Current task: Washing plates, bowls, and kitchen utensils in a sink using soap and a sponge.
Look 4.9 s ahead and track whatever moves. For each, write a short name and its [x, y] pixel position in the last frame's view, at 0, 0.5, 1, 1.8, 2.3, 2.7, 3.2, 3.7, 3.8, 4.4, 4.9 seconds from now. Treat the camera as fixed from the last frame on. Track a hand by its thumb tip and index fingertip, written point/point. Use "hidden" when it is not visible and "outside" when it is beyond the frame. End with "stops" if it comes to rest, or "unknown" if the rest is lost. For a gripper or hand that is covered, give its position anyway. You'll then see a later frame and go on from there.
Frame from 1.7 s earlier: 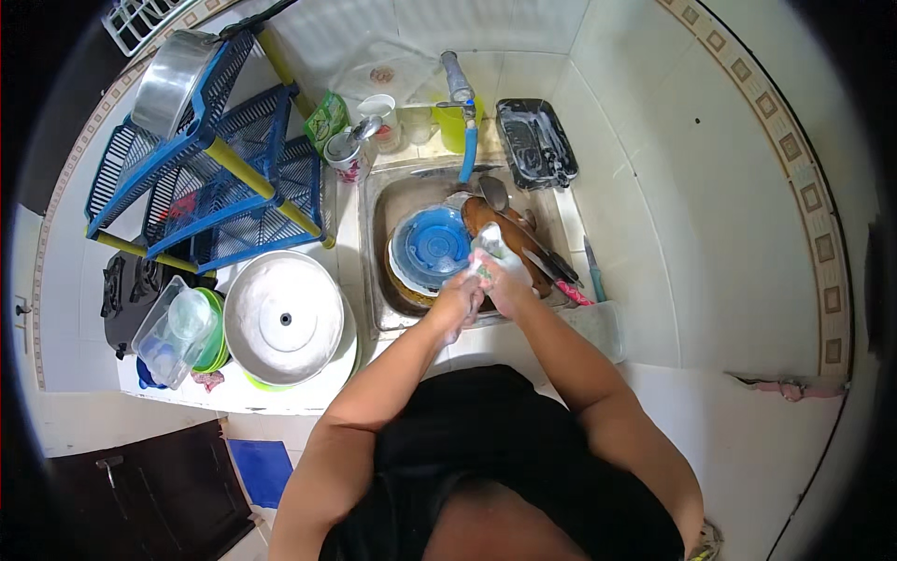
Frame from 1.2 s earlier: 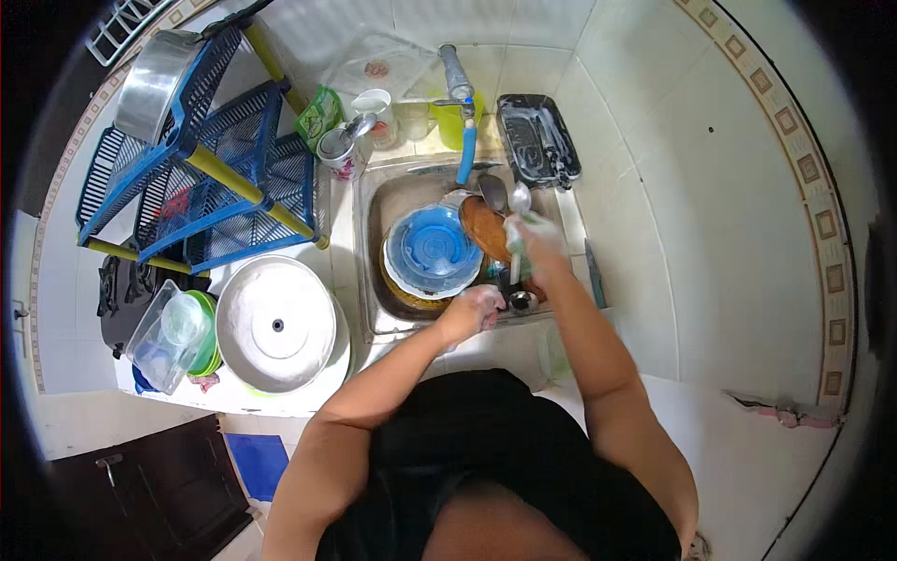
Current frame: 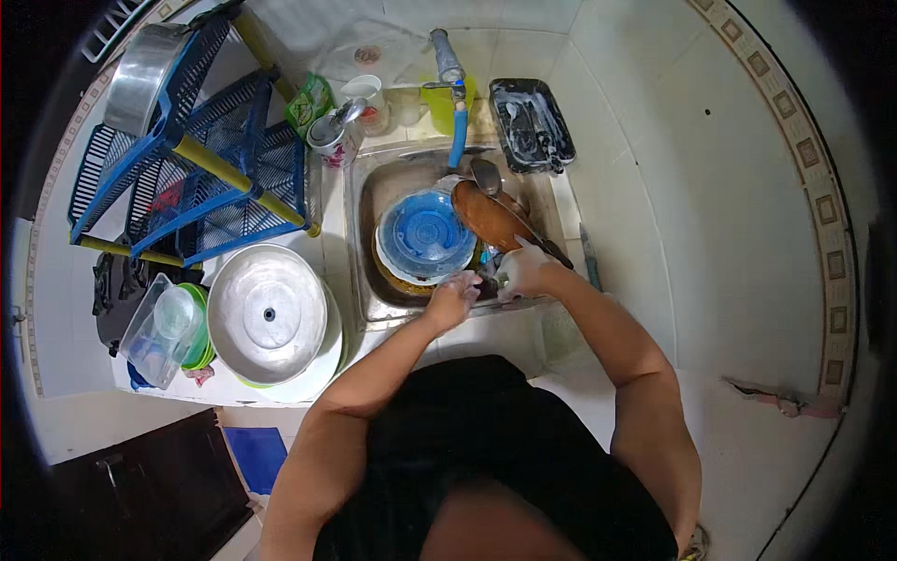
green soapy sponge: [505, 278] [513, 236] [482, 209] [454, 221] [459, 223] [447, 231] [457, 231] [457, 260] [475, 244] [480, 227] [553, 133]
small metal ladle: [493, 279] [492, 236] [476, 248] hidden hidden hidden [472, 220] [462, 204] [478, 203] [482, 195] [531, 137]
left hand: [473, 293]/[474, 279] [470, 255]/[472, 241] [479, 273]/[485, 272] [452, 253]/[459, 265] [458, 264]/[465, 261] [451, 265]/[457, 270] [458, 264]/[457, 253] [454, 265]/[458, 260] [467, 277]/[469, 266] [474, 279]/[477, 260] [471, 290]/[475, 279]
right hand: [506, 298]/[509, 282] [501, 189]/[495, 196] [487, 214]/[491, 199] [462, 239]/[456, 229] [444, 222]/[455, 220] [441, 229]/[448, 229] [467, 208]/[472, 205] [458, 231]/[459, 235] [468, 222]/[473, 217] [474, 231]/[483, 202] [543, 132]/[550, 125]

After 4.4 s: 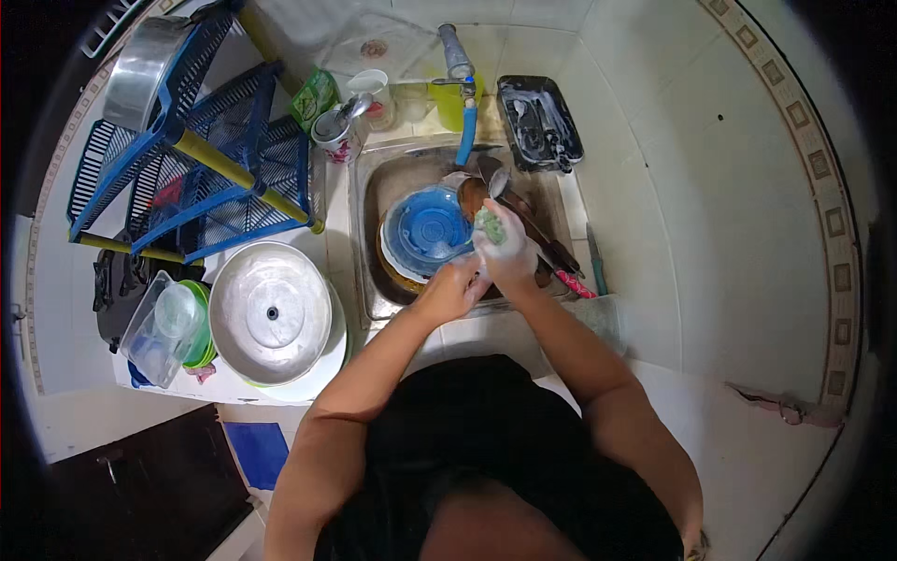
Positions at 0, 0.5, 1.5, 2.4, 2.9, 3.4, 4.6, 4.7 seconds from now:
green soapy sponge: [491, 226] [566, 133] [531, 224] [483, 213] [481, 190] [508, 188] [482, 215] [492, 189]
small metal ladle: [495, 194] [545, 136] [545, 136] hidden hidden hidden hidden hidden
metal spatula with dark handle: [530, 219] [530, 219] [520, 208] [472, 264] [470, 256] [479, 247] [481, 234] [474, 248]
left hand: [483, 278]/[486, 259] [479, 289]/[483, 278] [496, 280]/[499, 275] [460, 276]/[474, 275] [459, 293]/[476, 273] [466, 291]/[480, 267] [452, 286]/[454, 258] [460, 293]/[457, 263]
right hand: [484, 229]/[495, 201] [556, 131]/[563, 125] [526, 246]/[533, 229] [474, 214]/[482, 201] [478, 195]/[472, 174] [497, 152]/[502, 133] [467, 225]/[462, 203] [483, 192]/[482, 176]

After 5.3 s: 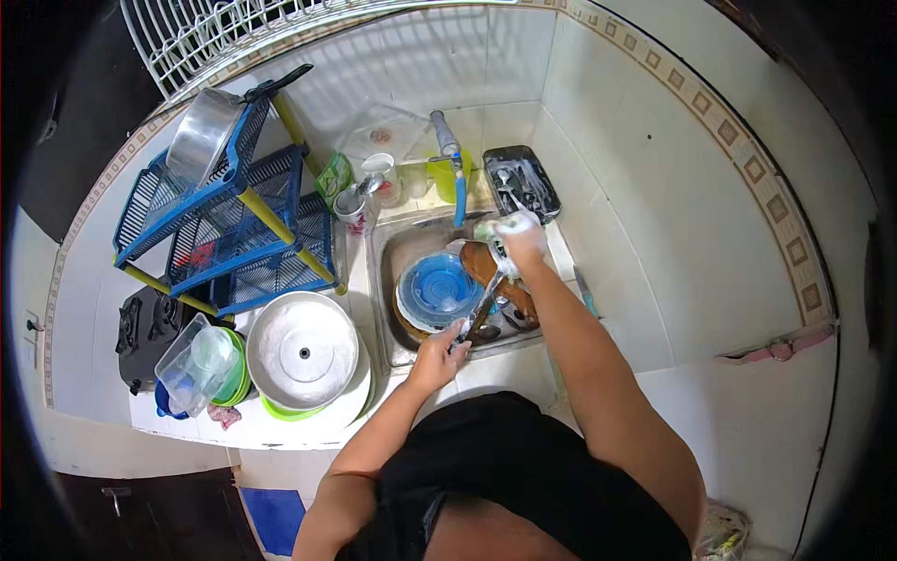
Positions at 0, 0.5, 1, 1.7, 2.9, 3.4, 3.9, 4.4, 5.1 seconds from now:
green soapy sponge: [493, 231] [505, 229] [463, 294] [493, 294] [563, 214] [552, 305] [523, 270] [471, 277] [448, 304]
metal spatula with dark handle: [493, 285] [494, 291] [483, 264] [494, 265] [538, 199] stops
pink-handled knife: [553, 311] [553, 311] [553, 311] [553, 311] [553, 311] [552, 306] [515, 275] [481, 313] [449, 296]
left hand: [465, 347]/[460, 320] [466, 355]/[463, 330] [462, 304]/[467, 315] [474, 283]/[490, 285] [477, 316]/[480, 318] [477, 317]/[479, 321] [494, 302]/[503, 306] [476, 297]/[486, 288] [459, 299]/[473, 295]
right hand: [491, 230]/[503, 232] [497, 223]/[503, 227] [467, 300]/[464, 282] [484, 326]/[483, 301] [565, 219]/[566, 214] [563, 314]/[562, 307] [525, 285]/[526, 264] [477, 283]/[476, 265] [460, 314]/[453, 296]

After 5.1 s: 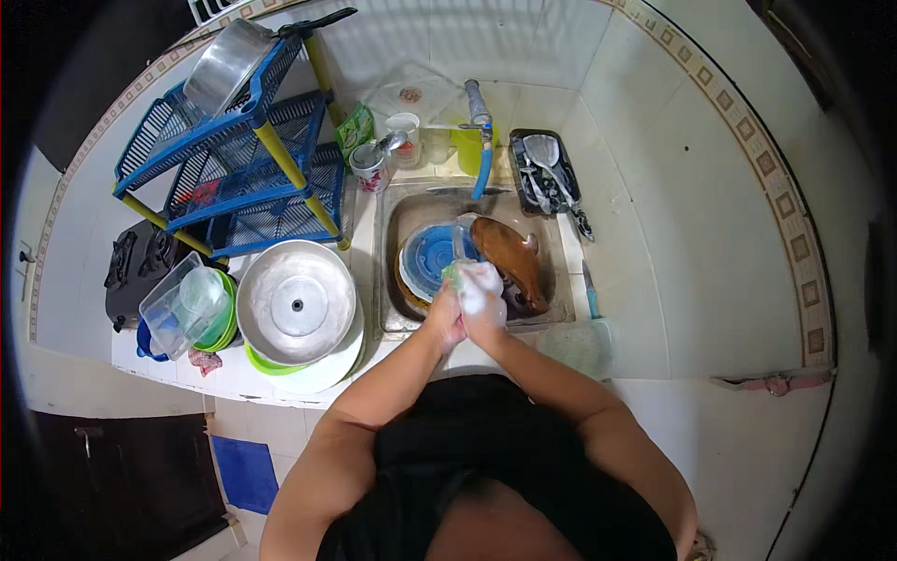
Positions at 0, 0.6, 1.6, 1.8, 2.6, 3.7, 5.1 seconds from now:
green soapy sponge: [454, 275] [527, 216] [470, 265] [468, 293] [581, 203] [521, 271] [489, 266]
pink-handled knife: [457, 266] [468, 283] [464, 267] [458, 274] [536, 178] stops
teal-handled knife: [590, 292] [590, 292] [590, 292] [590, 292] [590, 292] [507, 279] [464, 264]
left hand: [465, 272]/[480, 270] [467, 271]/[478, 286] [457, 264]/[485, 275] [459, 264]/[472, 278] [452, 295]/[462, 300] [493, 293]/[498, 292] [457, 270]/[473, 279]
right hand: [464, 287]/[461, 267] [520, 233]/[525, 221] [467, 277]/[472, 265] [465, 300]/[471, 285] [577, 201]/[579, 193] [517, 279]/[525, 264] [505, 257]/[503, 251]

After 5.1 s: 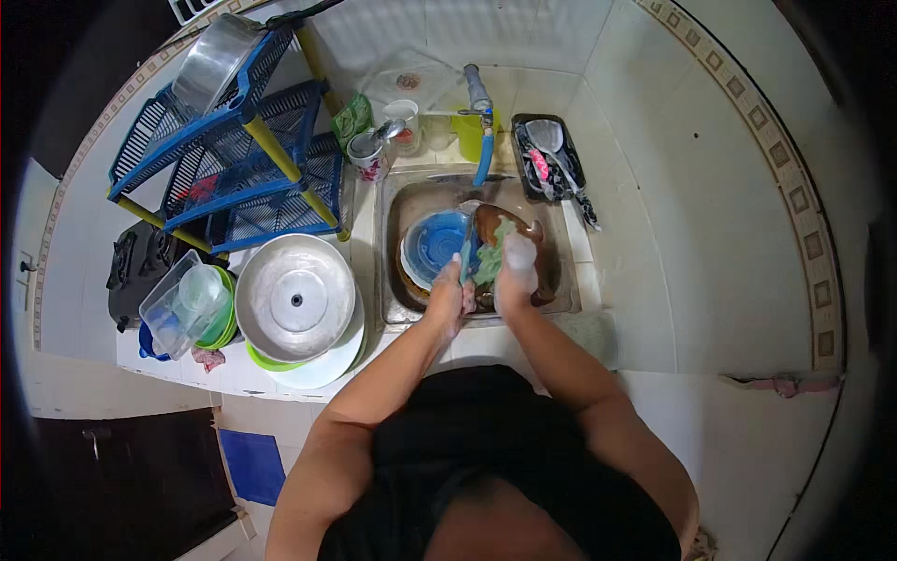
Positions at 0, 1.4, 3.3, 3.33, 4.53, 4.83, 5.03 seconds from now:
green soapy sponge: [493, 255] [567, 174] [512, 237] [513, 218] [587, 337] [591, 320] [580, 318]
teal-handled knife: [467, 254] [551, 164] stops
wooden cutting board: [505, 238] [505, 238] [484, 209] [485, 209] [483, 257] stops
left hand: [461, 259]/[477, 268] [512, 294]/[510, 289] [497, 243]/[504, 246] [492, 244]/[499, 247] [467, 297]/[471, 271] [468, 308]/[470, 279] [466, 308]/[467, 280]
right hand: [509, 246]/[508, 239] [571, 159]/[574, 151] [490, 246]/[503, 222] [491, 226]/[502, 201] [583, 345]/[585, 329] [587, 327]/[590, 316] [579, 317]/[577, 305]

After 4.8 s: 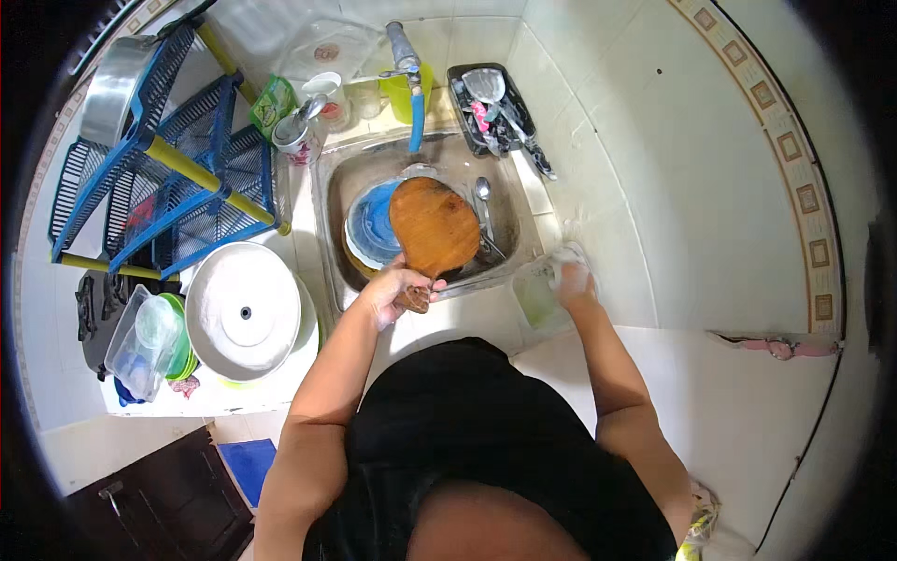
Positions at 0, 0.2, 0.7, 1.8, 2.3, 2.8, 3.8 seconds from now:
green soapy sponge: [559, 273] [547, 272] [535, 265] [509, 235] [445, 177] [429, 186] [447, 197]
wooden cutting board: [433, 230] [431, 231] [430, 230] [429, 229] [429, 223] [430, 225] [415, 216]
clear plastic soap tub: [547, 293] [543, 292] [547, 295] [553, 270] stops
right hand: [557, 281]/[558, 269] [546, 272]/[542, 259] [521, 269]/[534, 262] [504, 215]/[516, 213] [433, 193]/[441, 173] [423, 193]/[427, 181] [440, 207]/[443, 192]

